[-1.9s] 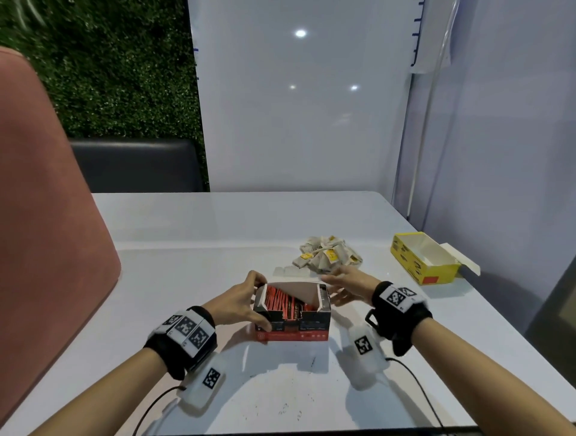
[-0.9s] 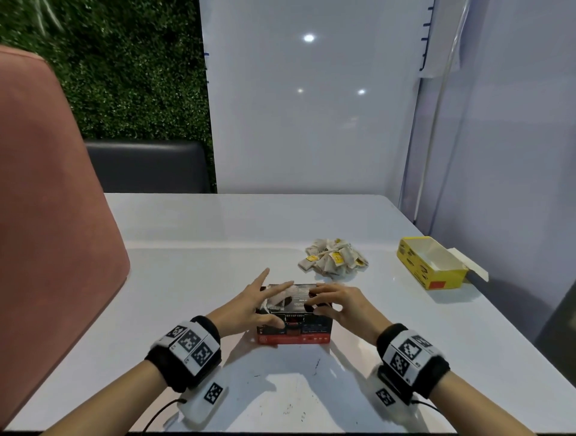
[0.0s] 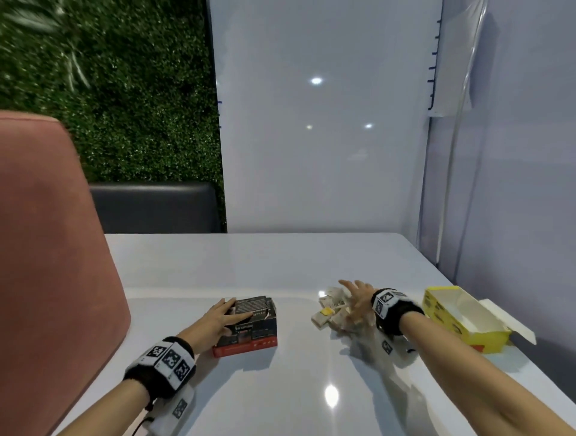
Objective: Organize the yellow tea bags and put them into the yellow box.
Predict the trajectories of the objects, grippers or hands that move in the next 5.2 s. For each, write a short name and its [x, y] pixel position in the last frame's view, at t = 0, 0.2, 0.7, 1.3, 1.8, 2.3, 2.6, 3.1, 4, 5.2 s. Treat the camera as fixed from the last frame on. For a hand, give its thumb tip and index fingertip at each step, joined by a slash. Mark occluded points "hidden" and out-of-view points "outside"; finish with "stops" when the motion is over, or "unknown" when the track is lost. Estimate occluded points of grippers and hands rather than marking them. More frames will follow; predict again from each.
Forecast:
red and black tea box: [247, 327] [245, 311] [242, 307] [238, 311] stops
yellow tea box: [466, 319] [466, 319] [466, 319] [466, 319] [466, 319] [451, 320] [391, 357] [385, 372] [389, 377] [389, 377]
pile of yellow-tag tea bags: [337, 310] [332, 307] [334, 318] [297, 378] [308, 414] [316, 411] [293, 425] [298, 435] outside outside
stack of yellow-tag tea bags: hidden hidden hidden hidden hidden hidden hidden hidden [275, 398] [223, 405]
left hand: [226, 325]/[248, 304] [223, 312]/[243, 291] [218, 312]/[244, 290] [292, 414]/[285, 330] [294, 434]/[278, 341] [321, 423]/[329, 367] outside/[299, 385] [309, 399]/[314, 377] [289, 406]/[300, 414] [239, 411]/[250, 410]
right hand: [342, 309]/[343, 279] [330, 326]/[326, 284] [336, 343]/[332, 305] [276, 416]/[290, 365] [382, 320]/[395, 301] [436, 329]/[425, 321] [417, 376]/[405, 380] [391, 399]/[393, 404] [333, 402]/[327, 384] outside/[293, 429]

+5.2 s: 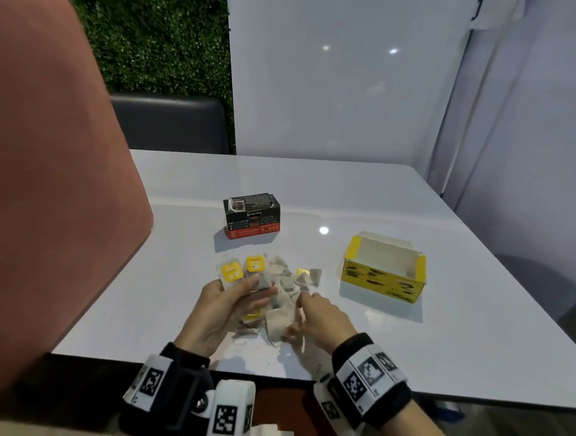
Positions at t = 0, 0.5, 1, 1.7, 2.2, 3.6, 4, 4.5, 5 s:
stack of yellow-tag tea bags: [245, 273] [249, 300] [275, 314] [231, 289] [297, 322] [290, 334] [291, 336] [291, 346] [292, 345]
left hand: [259, 278]/[267, 279] [258, 305]/[270, 302] [294, 322]/[295, 308] [271, 303]/[263, 290] [294, 323]/[300, 308] [304, 356]/[318, 329] [305, 356]/[323, 337] [273, 297]/[324, 322] [310, 366]/[326, 331]
right hand: [287, 322]/[299, 301] [308, 329]/[309, 310] [289, 343]/[306, 321] [326, 319]/[326, 320] [312, 316]/[313, 317] [309, 329]/[311, 311] [302, 337]/[312, 342] [289, 332]/[296, 314] [294, 326]/[299, 316]

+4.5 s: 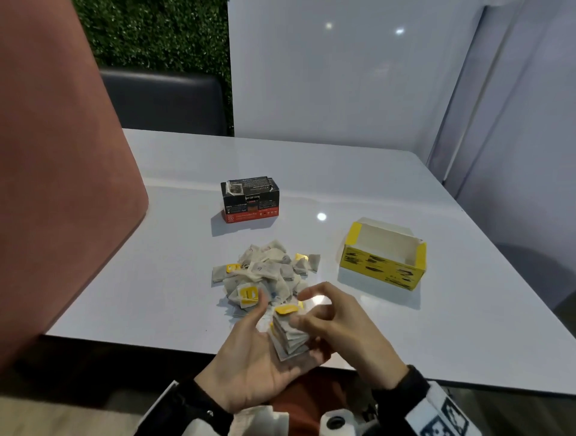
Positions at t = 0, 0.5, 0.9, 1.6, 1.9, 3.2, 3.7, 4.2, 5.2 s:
pile of yellow-tag tea bags: [264, 274] [264, 274] [264, 274] [264, 274] [264, 274] [264, 274] [275, 276] [271, 284] [271, 266]
stack of yellow-tag tea bags: [289, 331] [290, 330] [301, 320] [396, 230] [378, 244] hidden hidden hidden hidden
left hand: [271, 282]/[323, 307] [308, 352]/[325, 317] [321, 355]/[341, 329] [365, 233]/[343, 214] [351, 238]/[346, 243] [340, 218]/[334, 220] [252, 286]/[254, 260] [256, 260]/[264, 259] [260, 242]/[270, 240]
right hand: [287, 317]/[294, 299] [292, 311]/[297, 301] [298, 333]/[299, 300] [396, 240]/[393, 216] [388, 254]/[376, 245] [379, 246]/[363, 240] [286, 289]/[284, 258] [287, 261]/[280, 260] [316, 247]/[322, 233]

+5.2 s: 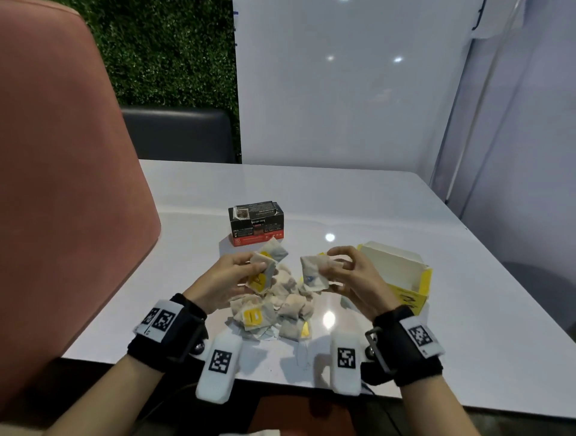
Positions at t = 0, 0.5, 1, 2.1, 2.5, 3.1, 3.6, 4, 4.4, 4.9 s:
stack of yellow-tag tea bags: [263, 271] [291, 286] [294, 272] [308, 301] [306, 308] [322, 326] [312, 331] [301, 323] [308, 326] [313, 327]
small bunch of yellow-tag tea bags: [314, 272] [315, 301] [331, 294] [324, 307] [340, 288] [358, 314] [335, 316] [349, 315] [335, 310] hidden
left hand: [265, 265]/[274, 263] [306, 296]/[301, 300] [288, 270]/[291, 271] [314, 292]/[318, 304] [307, 301]/[314, 316] [319, 315]/[337, 333] [314, 314]/[328, 328] [307, 316]/[315, 328] [314, 322]/[323, 330] [301, 310]/[324, 325]
right hand: [318, 268]/[324, 255] [320, 295]/[318, 297] [327, 299]/[323, 294] [321, 304]/[320, 296] [339, 287]/[342, 286] [330, 320]/[346, 320] [332, 314]/[324, 311] [342, 322]/[333, 308] [332, 326]/[334, 304] [318, 318]/[328, 309]

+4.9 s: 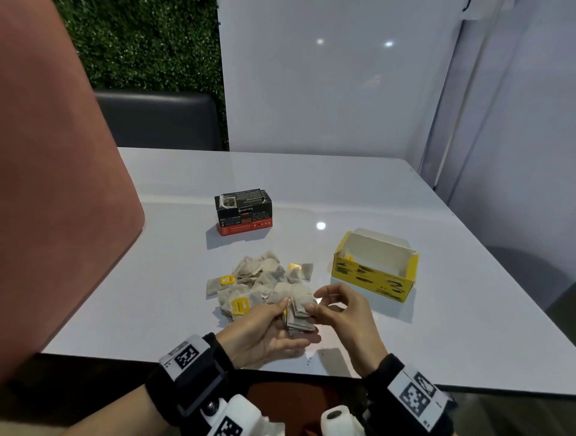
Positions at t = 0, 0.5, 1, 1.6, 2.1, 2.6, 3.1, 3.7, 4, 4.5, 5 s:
stack of yellow-tag tea bags: [301, 314] [302, 314] [303, 316] [297, 310] [308, 317] [314, 321] [309, 320] [305, 318] [302, 321] [339, 310] [381, 247]
small bunch of yellow-tag tea bags: hidden hidden hidden [329, 298] [331, 317] hidden hidden hidden hidden hidden hidden
left hand: [289, 297]/[312, 312] [293, 289]/[317, 307] [310, 316]/[321, 313] [302, 306]/[315, 317] [302, 298]/[320, 310] [310, 307]/[329, 318] [303, 300]/[324, 315] [300, 295]/[325, 321] [311, 310]/[324, 323] [341, 313]/[336, 287] [348, 249]/[333, 240]
right hand: [305, 305]/[316, 295] [303, 308]/[310, 305] [310, 308]/[314, 300] [344, 285]/[335, 290] [326, 305]/[330, 306] [301, 299]/[308, 289] [312, 311]/[316, 309] [314, 321]/[312, 316] [309, 338]/[303, 335] [342, 306]/[328, 292] [380, 244]/[370, 244]

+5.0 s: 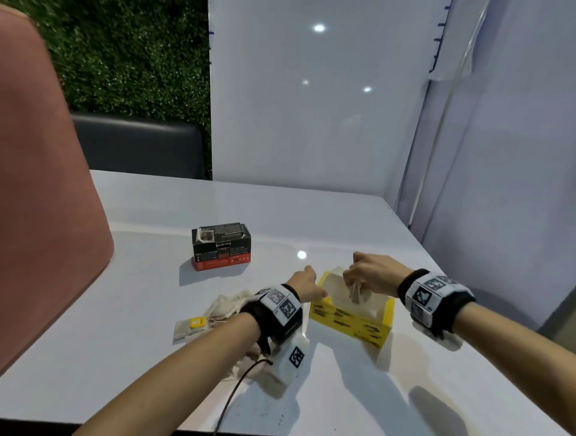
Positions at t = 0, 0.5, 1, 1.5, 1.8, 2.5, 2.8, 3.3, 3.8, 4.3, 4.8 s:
stack of yellow-tag tea bags: [358, 289] [342, 289] [327, 289] stops
small bunch of yellow-tag tea bags: hidden hidden hidden hidden hidden hidden [272, 315] [269, 311] [283, 324] [292, 333] [292, 330]
yellow-tag tea bag: hidden hidden hidden hidden hidden hidden hidden [222, 311] [249, 326] [239, 327] [241, 341]
left hand: [326, 290]/[312, 279] [316, 286]/[318, 295] [306, 294]/[316, 298] [310, 296]/[319, 299] [312, 275]/[304, 280] [215, 340]/[214, 319] [208, 326]/[210, 318] [220, 299]/[215, 304] [258, 314]/[253, 321] [237, 330]/[248, 320] [235, 317]/[247, 328]
right hand: [358, 286]/[348, 285] [329, 292]/[318, 290] [342, 301]/[342, 288] [328, 298]/[330, 289] [344, 303]/[340, 291] [259, 339]/[254, 324] [276, 315]/[275, 310] [280, 308]/[272, 307] [260, 334]/[265, 317] [281, 341]/[288, 326] [284, 337]/[289, 323]

